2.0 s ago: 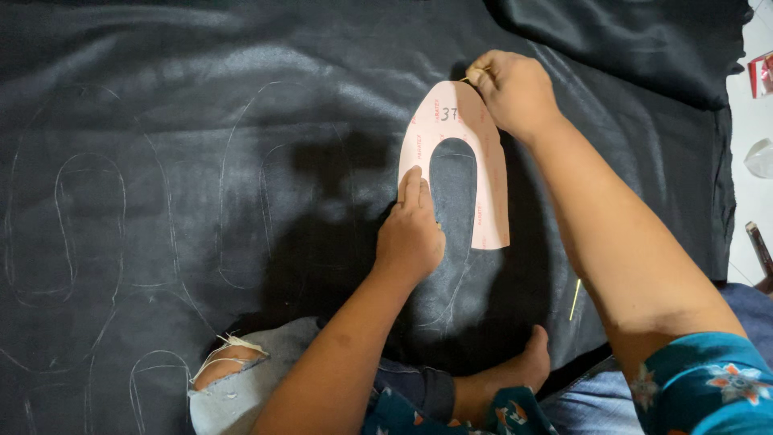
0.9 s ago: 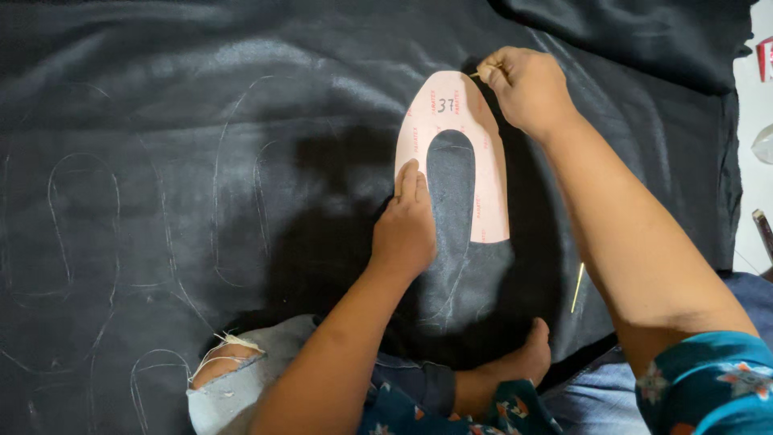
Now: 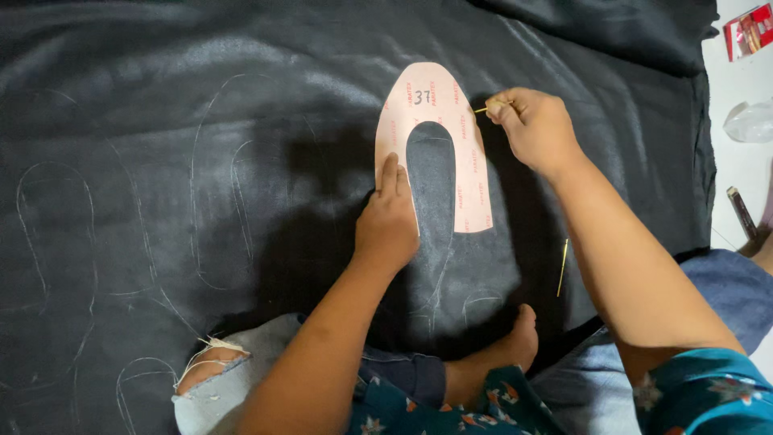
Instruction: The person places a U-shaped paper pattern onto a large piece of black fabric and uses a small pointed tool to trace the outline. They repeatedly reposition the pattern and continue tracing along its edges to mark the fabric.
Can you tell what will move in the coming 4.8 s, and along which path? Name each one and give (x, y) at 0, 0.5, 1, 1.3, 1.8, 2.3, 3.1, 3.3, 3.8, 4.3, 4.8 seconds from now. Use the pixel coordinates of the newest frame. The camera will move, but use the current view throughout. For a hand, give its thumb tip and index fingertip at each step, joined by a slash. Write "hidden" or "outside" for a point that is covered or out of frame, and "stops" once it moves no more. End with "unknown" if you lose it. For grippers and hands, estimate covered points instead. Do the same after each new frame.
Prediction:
thin yellow tracing pen: (486, 109) (493, 128) (487, 125) (492, 147) (497, 204) (494, 185) (490, 149) (490, 163) (499, 223) (478, 228) (481, 229)
right hand: (497, 106)/(496, 109) (502, 122)/(499, 124) (500, 123)/(498, 125) (504, 142)/(501, 144) (508, 203)/(505, 200) (511, 189)/(504, 188) (506, 153)/(499, 154) (505, 166)/(500, 167) (510, 227)/(508, 221) (491, 235)/(488, 228) (494, 233)/(491, 228)

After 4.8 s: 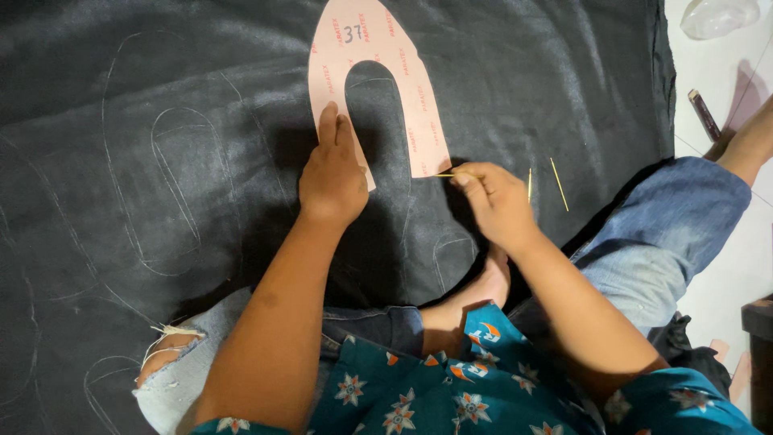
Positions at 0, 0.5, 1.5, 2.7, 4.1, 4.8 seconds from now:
thin yellow tracing pen: (449, 175) (438, 177) (428, 180) (455, 172) (429, 180) (436, 111)
right hand: (463, 177)/(459, 173) (448, 179)/(444, 176) (438, 185)/(437, 181) (464, 175)/(463, 172) (436, 184)/(437, 180) (430, 118)/(434, 119)

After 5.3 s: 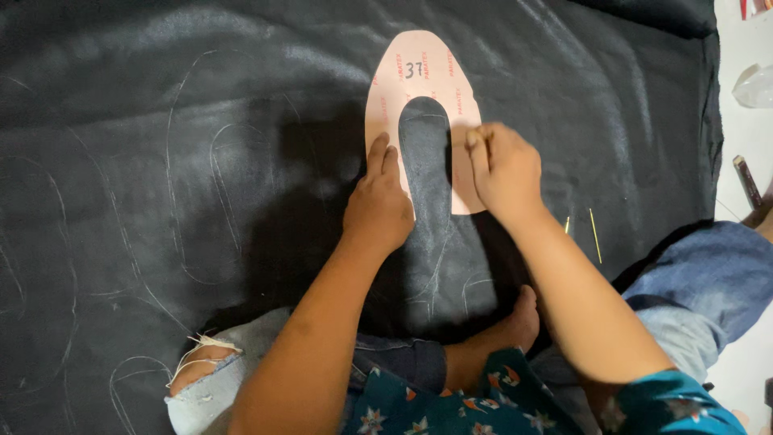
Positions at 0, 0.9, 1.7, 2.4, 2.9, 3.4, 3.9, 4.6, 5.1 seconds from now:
thin yellow tracing pen: (475, 133) (460, 97) (458, 92) (419, 144) (428, 188) (434, 207) (430, 209) (413, 139) (433, 208)
left hand: (395, 197)/(389, 149) (403, 201)/(392, 151) (401, 194)/(393, 150) (406, 191)/(395, 148) (402, 181)/(398, 148) (400, 177)/(400, 147) (399, 177)/(398, 145) (405, 169)/(405, 140) (401, 135)/(394, 123)
right hand: (473, 136)/(476, 136) (466, 95)/(465, 94) (459, 88)/(460, 85) (432, 135)/(427, 138) (442, 182)/(436, 180) (447, 208)/(440, 206) (437, 207)/(433, 205) (426, 138)/(420, 139) (444, 207)/(438, 205)

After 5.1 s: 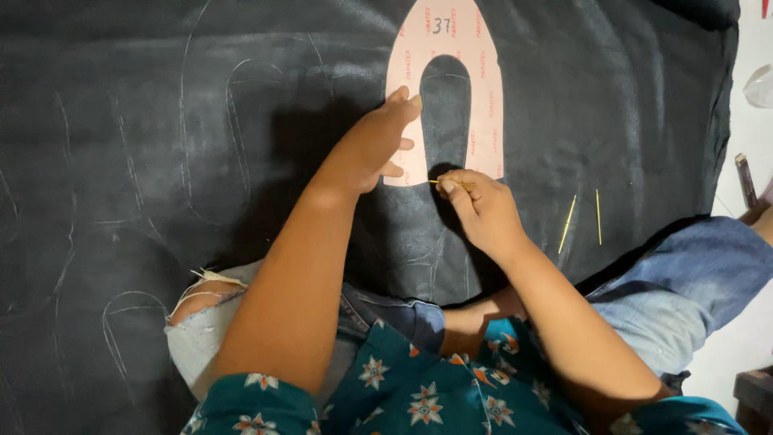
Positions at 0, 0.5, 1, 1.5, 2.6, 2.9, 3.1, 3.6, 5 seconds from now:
pink U-shaped paper pattern: (444, 41) (444, 41) (444, 41) (444, 41) (444, 41) (443, 41) (449, 37) (570, 307) (522, 226)
thin yellow tracing pen: (438, 182) (416, 191) (413, 189) (416, 190) (442, 99) (495, 142) (489, 149) (564, 182) (551, 176)
left hand: (416, 101)/(406, 93) (416, 91)/(411, 90) (420, 90)/(413, 92) (421, 91)/(413, 90) (430, 113)/(418, 103) (418, 152)/(386, 128) (422, 144)/(415, 120) (423, 221)/(448, 213) (426, 255)/(441, 221)
right hand: (450, 182)/(443, 181) (419, 194)/(412, 186) (416, 196)/(406, 186) (419, 194)/(412, 189) (454, 95)/(448, 97) (497, 145)/(492, 130) (483, 156)/(475, 140) (563, 186)/(534, 192) (530, 171)/(528, 171)

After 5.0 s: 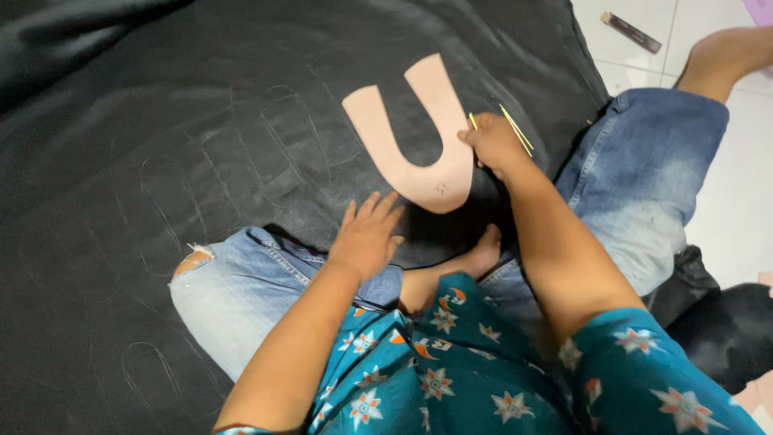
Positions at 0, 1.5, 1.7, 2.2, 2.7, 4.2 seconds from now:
pink U-shaped paper pattern: (432, 176) (429, 118) (415, 145) (417, 149) (415, 148) (407, 147)
thin yellow tracing pen: (473, 123) (481, 76) (453, 96) (459, 104) (454, 103) hidden
left hand: (399, 243)/(400, 209) (365, 238)/(359, 202) (368, 240)/(362, 204) (379, 238)/(373, 200) (383, 241)/(376, 204) (300, 207)/(282, 172)
right hand: (451, 129)/(453, 130) (460, 75)/(462, 72) (435, 100)/(435, 94) (442, 112)/(440, 100) (439, 112)/(442, 89) (406, 172)/(421, 121)

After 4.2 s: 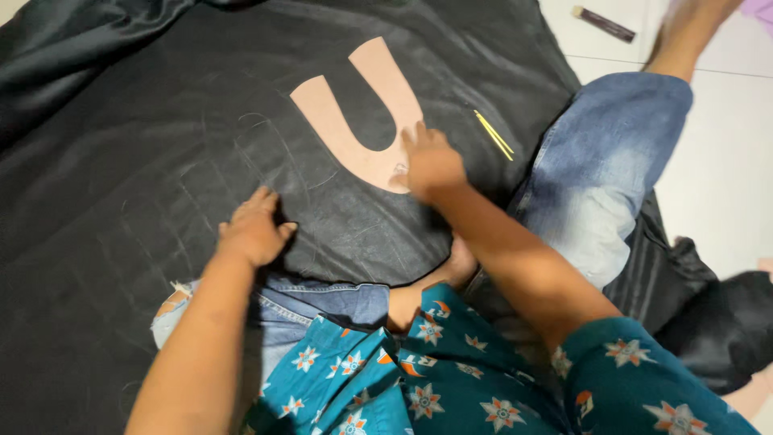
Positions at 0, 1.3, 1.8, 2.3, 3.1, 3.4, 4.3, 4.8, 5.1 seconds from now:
thin yellow tracing pen: hidden hidden hidden (454, 196) (503, 100) (522, 62) (463, 149) (494, 145) (516, 141)
left hand: (294, 227)/(273, 193) (238, 317)/(200, 302) (265, 339)/(234, 327) (227, 307)/(197, 289) (344, 359)/(300, 363) (335, 355)/(302, 364) (430, 246)/(413, 210) (426, 232)/(373, 206) (367, 218)/(346, 210)
right hand: (395, 182)/(405, 130) (412, 204)/(414, 155) (454, 205)/(448, 171) (454, 204)/(447, 162) (520, 109)/(516, 79) (513, 71)/(522, 56) (463, 161)/(445, 132) (524, 174)/(502, 134) (514, 163)/(502, 130)

